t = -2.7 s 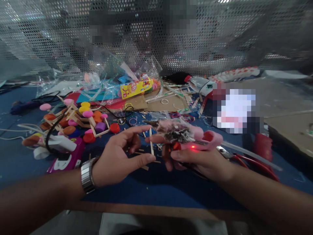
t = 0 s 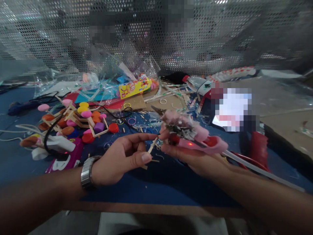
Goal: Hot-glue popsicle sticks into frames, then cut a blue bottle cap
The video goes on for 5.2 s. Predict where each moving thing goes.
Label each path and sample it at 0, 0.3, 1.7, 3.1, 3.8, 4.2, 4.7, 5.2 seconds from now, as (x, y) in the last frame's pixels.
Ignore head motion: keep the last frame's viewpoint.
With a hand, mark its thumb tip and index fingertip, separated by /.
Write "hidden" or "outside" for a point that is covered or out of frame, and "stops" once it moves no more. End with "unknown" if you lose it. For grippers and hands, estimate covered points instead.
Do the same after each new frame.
pink hot glue gun: (191, 133) (184, 137) (177, 138) (184, 132) (184, 129) (183, 128) (182, 131) (183, 131)
left hand: (157, 156)/(160, 138) (158, 158)/(162, 143) (158, 156)/(162, 146) (152, 142)/(158, 141) (148, 140)/(153, 140) (148, 140)/(154, 141) (149, 140)/(150, 145) (150, 146)/(158, 144)
right hand: (158, 145)/(163, 137) (152, 146)/(149, 134) (152, 148)/(155, 146) (153, 145)/(162, 142) (159, 143)/(170, 141) (163, 132)/(164, 142) (151, 146)/(167, 143) (154, 143)/(167, 143)

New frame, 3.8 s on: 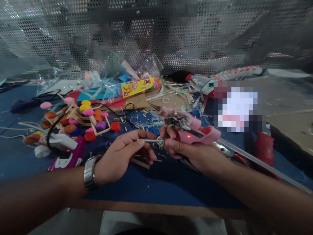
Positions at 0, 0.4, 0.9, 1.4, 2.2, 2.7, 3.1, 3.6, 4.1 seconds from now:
wooden popsicle stick piece: (152, 140) (153, 141) (153, 143) (153, 145) (151, 145) (151, 145) (151, 147) (151, 147) (157, 145)
left hand: (151, 139)/(155, 139) (150, 139)/(156, 141) (152, 139)/(153, 144) (153, 145)/(161, 143) (154, 148)/(154, 138) (144, 131)/(143, 134) (154, 143)/(142, 141) (145, 131)/(140, 150) (157, 144)/(149, 162)
right hand: (162, 142)/(173, 141) (167, 131)/(166, 141) (154, 145)/(170, 142) (158, 143)/(170, 142) (159, 141)/(171, 141) (160, 144)/(170, 141) (159, 144)/(170, 141) (159, 143)/(168, 142) (166, 129)/(168, 142)

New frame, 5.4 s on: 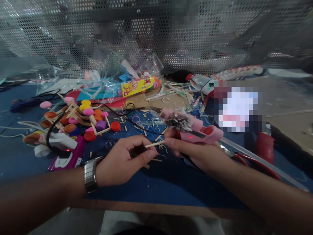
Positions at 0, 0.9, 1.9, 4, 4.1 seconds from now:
pink hot glue gun: (191, 127) (187, 136) (187, 129) (187, 127) hidden
wooden popsicle stick piece: (155, 144) (150, 153) (164, 156) (151, 144) (154, 147)
left hand: (158, 150)/(154, 156) (163, 157)/(153, 160) (168, 172)/(156, 161) (161, 160)/(151, 131) (161, 168)/(157, 136)
right hand: (159, 142)/(168, 138) (156, 152)/(164, 152) (164, 154)/(167, 144) (160, 132)/(167, 133) unknown

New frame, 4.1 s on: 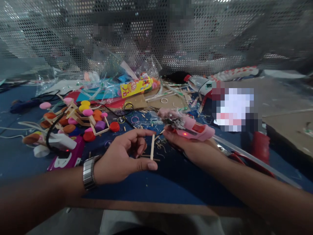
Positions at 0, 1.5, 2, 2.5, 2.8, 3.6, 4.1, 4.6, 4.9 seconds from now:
pink hot glue gun: hidden hidden (187, 123) (184, 127) (183, 126) (217, 101) (247, 93) (201, 113) (191, 120)
wooden popsicle stick piece: (153, 148) (150, 148) (153, 152) (158, 171) (161, 179) (144, 137) (145, 139) (144, 134) (142, 132)
left hand: (159, 167)/(155, 136) (159, 168)/(151, 136) (160, 174)/(156, 139) (164, 208)/(168, 157) (167, 211)/(172, 167) (153, 149)/(143, 130) (154, 150)/(145, 128) (152, 145)/(144, 124) (153, 144)/(143, 121)

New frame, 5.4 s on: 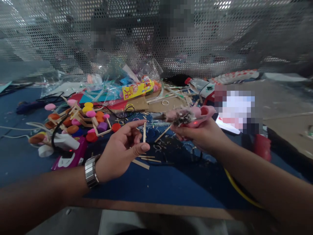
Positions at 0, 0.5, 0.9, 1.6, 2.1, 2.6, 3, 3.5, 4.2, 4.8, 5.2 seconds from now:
pink hot glue gun: (188, 117) (183, 129) (181, 134) (181, 135) (181, 134) (182, 133) (183, 133) (183, 132) (183, 130) (184, 129) (185, 127)
wooden popsicle stick piece: (145, 133) (149, 141) (150, 144) (150, 146) stops
left hand: (155, 143)/(146, 123) (156, 156)/(155, 131) (159, 165)/(156, 133) (158, 170)/(155, 134) (156, 173)/(156, 133) (158, 174)/(156, 134) (157, 174)/(156, 133) (158, 176)/(156, 134) (157, 176)/(155, 133) stops
right hand: (167, 129)/(174, 127) (168, 142)/(181, 128) (163, 150)/(179, 131) (163, 152)/(179, 132) (163, 149)/(180, 132) (162, 148)/(179, 130) (163, 146)/(178, 130) (163, 145)/(178, 129) (164, 143)/(177, 127) (164, 139)/(179, 128) (165, 138)/(179, 127)

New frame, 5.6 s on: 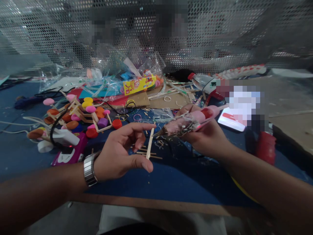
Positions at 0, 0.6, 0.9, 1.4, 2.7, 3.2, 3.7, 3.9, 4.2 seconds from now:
pink hot glue gun: (189, 122) (191, 118) (191, 117) (191, 117) (190, 119) (189, 123) (188, 129) (187, 131) (189, 132)
left hand: (159, 175)/(156, 128) (159, 172)/(155, 124) (160, 171)/(156, 123) (160, 171)/(156, 123) (159, 170)/(156, 124) (160, 171)/(156, 123) (160, 169)/(155, 123) stops
right hand: (168, 133)/(184, 121) (175, 129)/(186, 121) (178, 128)/(185, 117) (179, 129)/(186, 116) (170, 130)/(186, 119) (167, 133)/(187, 123) (166, 142)/(184, 126) (168, 143)/(182, 127) (168, 144)/(182, 128)

